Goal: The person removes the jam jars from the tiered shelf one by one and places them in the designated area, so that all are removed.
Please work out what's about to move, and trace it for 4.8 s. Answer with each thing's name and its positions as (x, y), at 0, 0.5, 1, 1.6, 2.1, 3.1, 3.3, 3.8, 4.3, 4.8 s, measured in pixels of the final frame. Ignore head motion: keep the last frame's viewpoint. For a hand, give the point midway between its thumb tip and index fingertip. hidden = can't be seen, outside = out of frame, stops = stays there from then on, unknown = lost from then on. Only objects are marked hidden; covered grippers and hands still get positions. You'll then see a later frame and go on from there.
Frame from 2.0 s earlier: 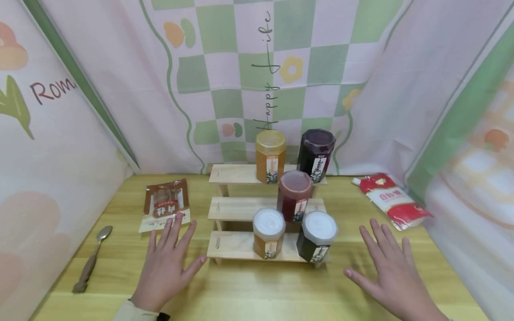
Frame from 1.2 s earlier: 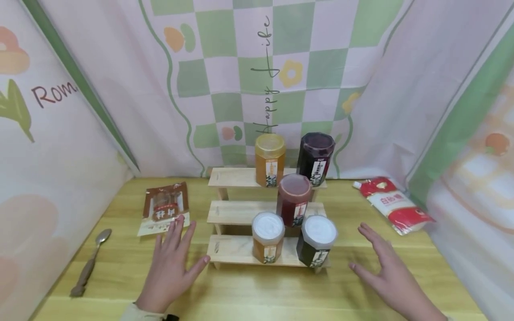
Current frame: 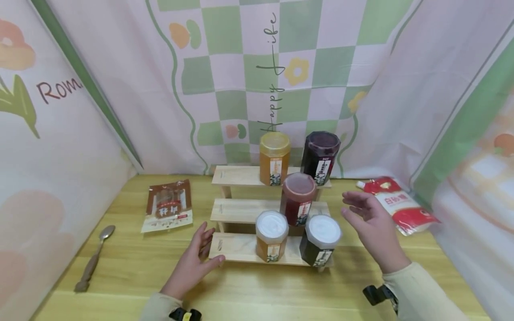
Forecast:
dark purple jam jar: (320, 158) (320, 158) (320, 157) (324, 158) (334, 161) (363, 169) (363, 172) (363, 182) (363, 192) (363, 199)
right hand: (354, 200) (343, 175) (332, 164) (329, 162) (340, 165) (367, 172) (368, 174) (369, 185) (370, 195) (370, 200)

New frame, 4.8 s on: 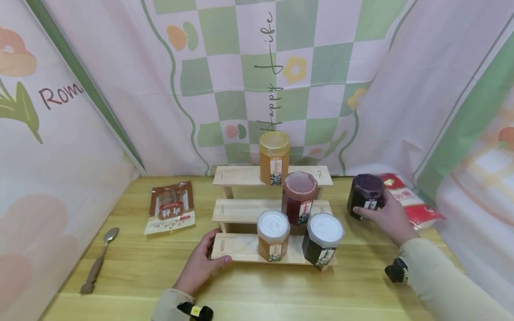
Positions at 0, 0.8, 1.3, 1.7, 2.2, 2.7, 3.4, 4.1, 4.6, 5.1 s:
dark purple jam jar: (365, 196) (366, 200) (366, 202) (364, 204) (361, 197) (358, 189) (359, 184) (355, 188) stops
right hand: (373, 198) (375, 203) (376, 206) (375, 209) (373, 202) (371, 197) (372, 193) (378, 192) (380, 191) (376, 176)

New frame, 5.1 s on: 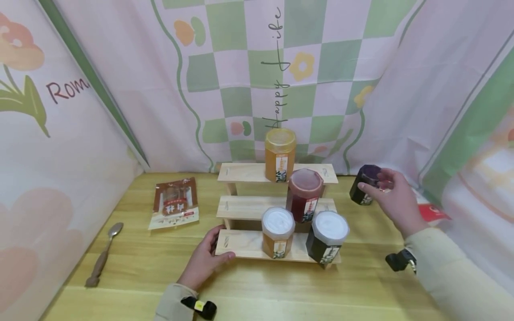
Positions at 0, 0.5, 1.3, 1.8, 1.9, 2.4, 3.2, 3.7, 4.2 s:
yellow jam jar with yellow lid: (279, 155) (279, 155) (279, 155) (279, 155) (279, 155) (281, 156) (281, 155) (286, 152) (305, 144)
right hand: (381, 175) (369, 161) (337, 147) (313, 141) (309, 139) (293, 138) (287, 135) (293, 129) (312, 120)

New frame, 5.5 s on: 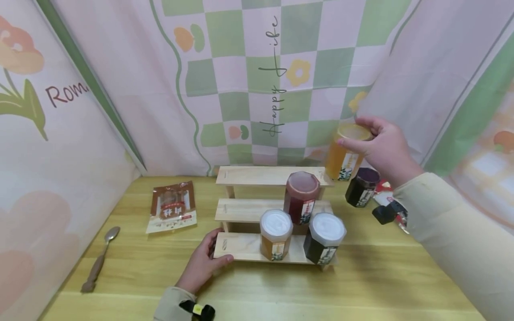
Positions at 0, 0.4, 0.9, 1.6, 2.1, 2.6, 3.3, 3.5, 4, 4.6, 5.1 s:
yellow jam jar with yellow lid: (347, 152) (357, 161) (360, 173) (354, 189) (351, 199) (350, 204) (350, 204) (350, 205) (350, 204) (345, 198) (342, 194)
right hand: (356, 130) (367, 139) (371, 152) (366, 170) (363, 182) (361, 188) (360, 200) (357, 203) (357, 205) (352, 200) (350, 196)

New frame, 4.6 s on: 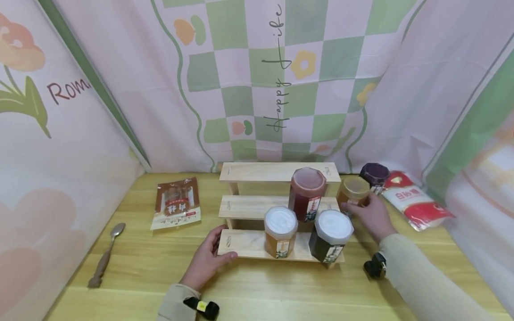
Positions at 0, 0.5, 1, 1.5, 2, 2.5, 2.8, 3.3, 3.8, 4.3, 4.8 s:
yellow jam jar with yellow lid: (352, 194) (349, 190) (350, 187) (348, 185) (346, 183) (342, 181) (340, 180) stops
right hand: (359, 197) (357, 192) (356, 190) (354, 187) (351, 186) (349, 184) (349, 183) (349, 184) (350, 180) (360, 173) (361, 167)

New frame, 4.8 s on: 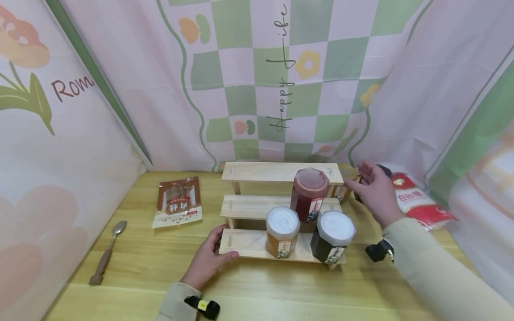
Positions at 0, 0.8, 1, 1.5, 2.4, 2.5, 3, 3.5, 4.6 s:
red jam jar: (309, 194) (309, 194) (309, 194) (309, 194) (309, 195) (309, 195) (310, 194) (325, 192) (358, 193)
right hand: (364, 168) (361, 164) (356, 165) (345, 171) (320, 180) (319, 180) (319, 178) (336, 176) (374, 177)

